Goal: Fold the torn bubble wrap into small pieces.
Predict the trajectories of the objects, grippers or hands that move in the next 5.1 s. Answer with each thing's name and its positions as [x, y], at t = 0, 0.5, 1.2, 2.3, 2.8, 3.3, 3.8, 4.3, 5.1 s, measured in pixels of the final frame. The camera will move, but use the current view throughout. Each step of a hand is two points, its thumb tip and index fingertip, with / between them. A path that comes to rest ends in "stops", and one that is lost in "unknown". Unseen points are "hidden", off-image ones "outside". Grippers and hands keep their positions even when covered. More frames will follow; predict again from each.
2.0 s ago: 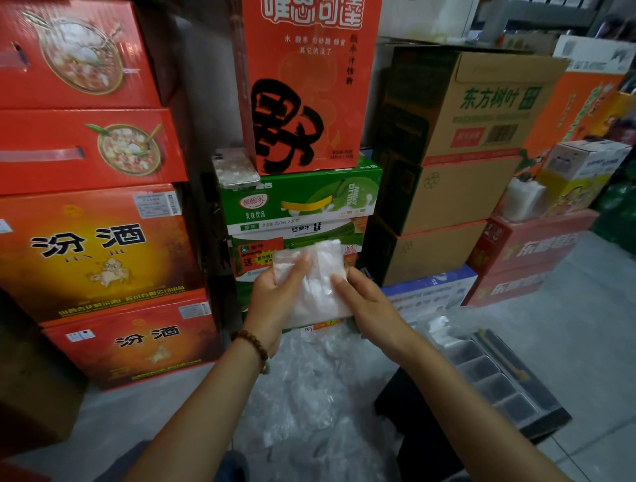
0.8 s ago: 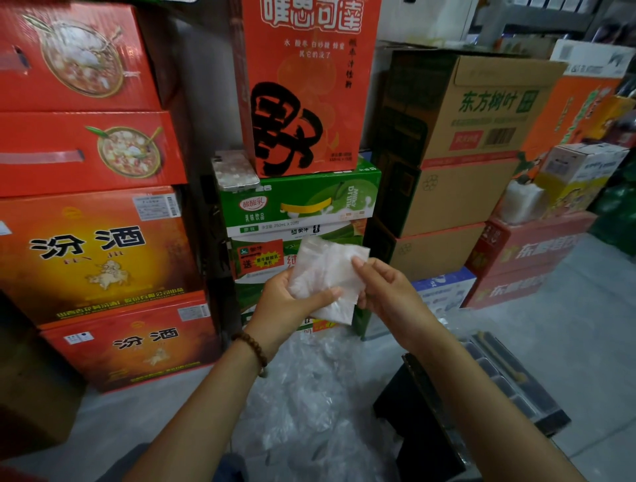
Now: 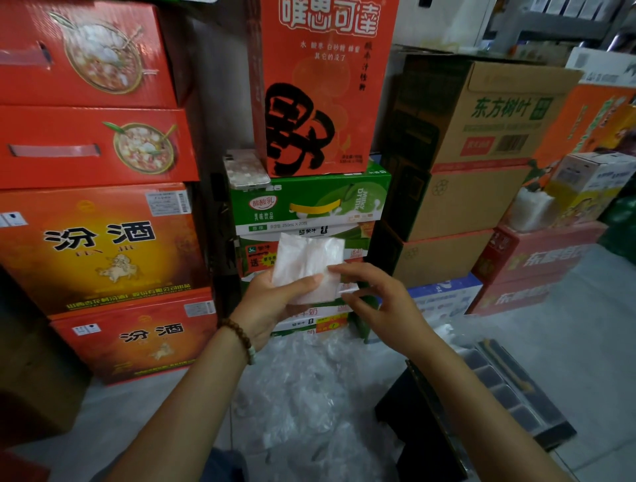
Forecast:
small folded whitish plastic wrap: [308, 266] [338, 259] [344, 249] [332, 280] [337, 288] [333, 283] [332, 298] [340, 283] [335, 290]
left hand: [319, 277]/[313, 266] [314, 251]/[315, 243] [316, 256]/[311, 269] [333, 276]/[332, 273] [332, 265]/[331, 280] [313, 250]/[322, 270] [335, 278]/[336, 279] [329, 275]/[325, 274] [327, 279]/[329, 273]
right hand: [343, 295]/[329, 267] [355, 269]/[348, 266] [365, 259]/[358, 269] [357, 257]/[343, 265] [349, 262]/[347, 280] [357, 257]/[344, 273] [351, 265]/[345, 289] [355, 271]/[362, 260] [344, 285]/[344, 272]

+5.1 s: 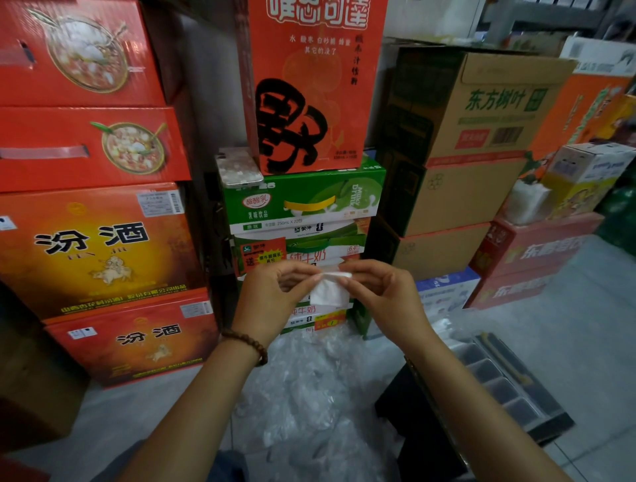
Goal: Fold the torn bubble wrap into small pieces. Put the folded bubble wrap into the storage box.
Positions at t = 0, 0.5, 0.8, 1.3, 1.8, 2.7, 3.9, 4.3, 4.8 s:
small folded whitish plastic wrap: [330, 288] [332, 276] [336, 274] [345, 266] [395, 267] [457, 317] [448, 340] stops
left hand: [321, 277]/[323, 270] [330, 270]/[325, 266] [330, 274]/[324, 273] [334, 265]/[340, 266] [386, 264]/[397, 264] [454, 323]/[447, 316] [450, 341]/[450, 331] [432, 336]/[433, 330] [308, 372]/[297, 370]
right hand: [339, 282]/[338, 269] [346, 270]/[343, 269] [343, 270]/[337, 265] [348, 269]/[334, 265] [404, 261]/[381, 268] [472, 315]/[466, 322] [468, 346]/[451, 339] [454, 335]/[446, 327] [344, 379]/[353, 375]

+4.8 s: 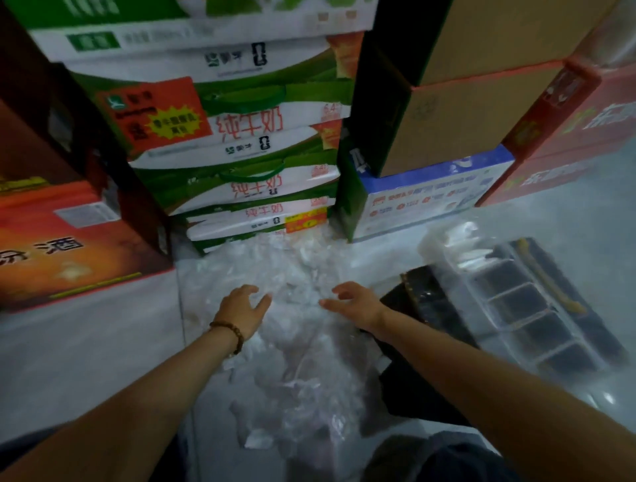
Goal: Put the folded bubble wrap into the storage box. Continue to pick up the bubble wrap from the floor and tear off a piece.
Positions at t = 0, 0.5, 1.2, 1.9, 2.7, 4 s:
long clear plastic wrap piece: [318, 373] [309, 371] [278, 309] [130, 191] hidden [102, 346]
left hand: [270, 294]/[257, 289] [281, 325]/[275, 312] [261, 238]/[251, 229] [118, 104]/[153, 113] outside/[41, 57] [87, 39]/[122, 79]
right hand: [318, 302]/[331, 293] [305, 320]/[313, 316] [298, 240]/[307, 256] [366, 95]/[327, 110] [394, 20]/[305, 86] [234, 251]/[249, 245]

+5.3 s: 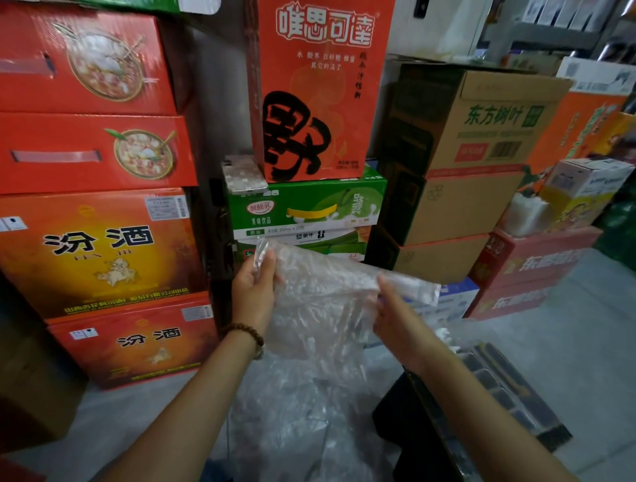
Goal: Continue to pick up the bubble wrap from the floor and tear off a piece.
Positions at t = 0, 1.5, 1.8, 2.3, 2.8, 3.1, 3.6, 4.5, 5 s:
long clear plastic wrap piece: [328, 303] [290, 292] [290, 297] [317, 306] [328, 306] [326, 305] [324, 308] [327, 353] [338, 360]
left hand: [269, 250]/[279, 264] [240, 253]/[245, 275] [244, 255]/[247, 280] [283, 275]/[285, 287] [278, 269]/[286, 278] [268, 273]/[272, 275] [251, 279]/[257, 284] [314, 275]/[327, 282] [293, 255]/[302, 273]
right hand: [375, 279]/[350, 287] [372, 288]/[360, 290] [371, 296]/[374, 314] [385, 286]/[399, 304] [390, 284]/[387, 299] [389, 283]/[389, 302] [381, 295]/[375, 309] [367, 290]/[369, 273] [369, 279]/[357, 288]

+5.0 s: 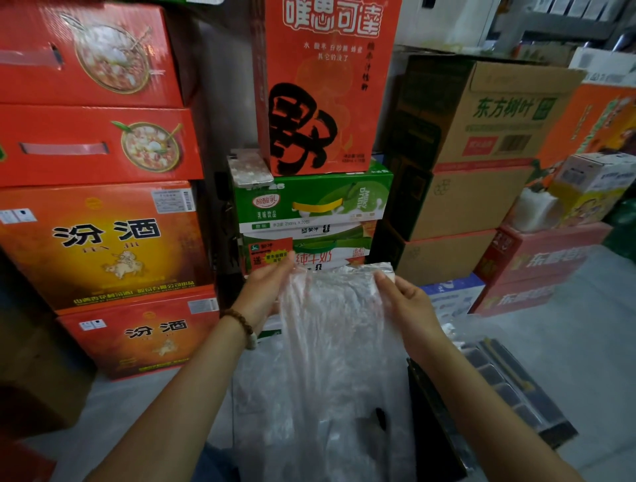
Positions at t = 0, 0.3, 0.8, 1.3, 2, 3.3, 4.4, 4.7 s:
long clear plastic wrap piece: [343, 353] [347, 340] [343, 332] [333, 328] [343, 325] [358, 288] [366, 272] [356, 294]
left hand: [299, 248]/[308, 266] [288, 245]/[303, 266] [302, 253]/[306, 255] [288, 249]/[286, 247] [327, 263]/[339, 258] [317, 262]/[323, 299] [307, 252]/[305, 259] [339, 285]/[341, 292]
right hand: [375, 273]/[363, 282] [379, 264]/[379, 288] [394, 254]/[389, 289] [375, 263]/[357, 273] [355, 262]/[329, 257] [400, 236]/[383, 232] [425, 234]/[404, 231] [403, 245]/[390, 243]

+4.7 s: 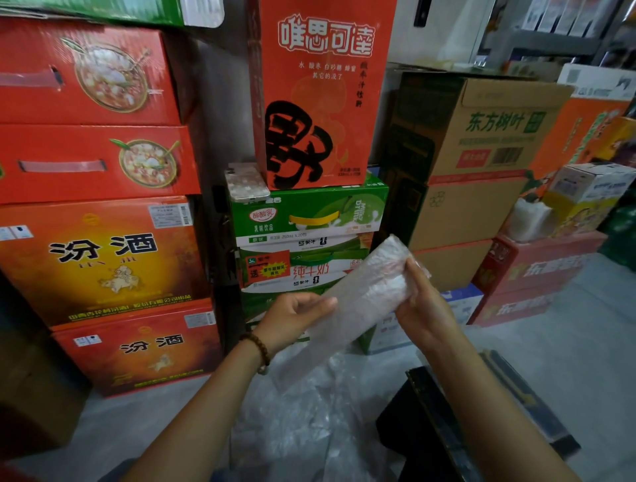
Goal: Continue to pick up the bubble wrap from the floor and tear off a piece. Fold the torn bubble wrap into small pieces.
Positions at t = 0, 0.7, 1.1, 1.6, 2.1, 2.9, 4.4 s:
long clear plastic wrap piece: [353, 308] [351, 322] [359, 324] [339, 299] [329, 305] [332, 315] [345, 299]
left hand: [335, 300]/[337, 306] [328, 297]/[333, 307] [354, 348]/[350, 330] [338, 290]/[337, 290] [317, 280]/[317, 276] [310, 283]/[312, 277] [327, 288]/[330, 290]
right hand: [398, 258]/[386, 257] [407, 260]/[405, 279] [416, 249]/[387, 260] [352, 284]/[345, 281] [346, 281]/[334, 287] [353, 287]/[349, 278] [355, 268]/[347, 276]

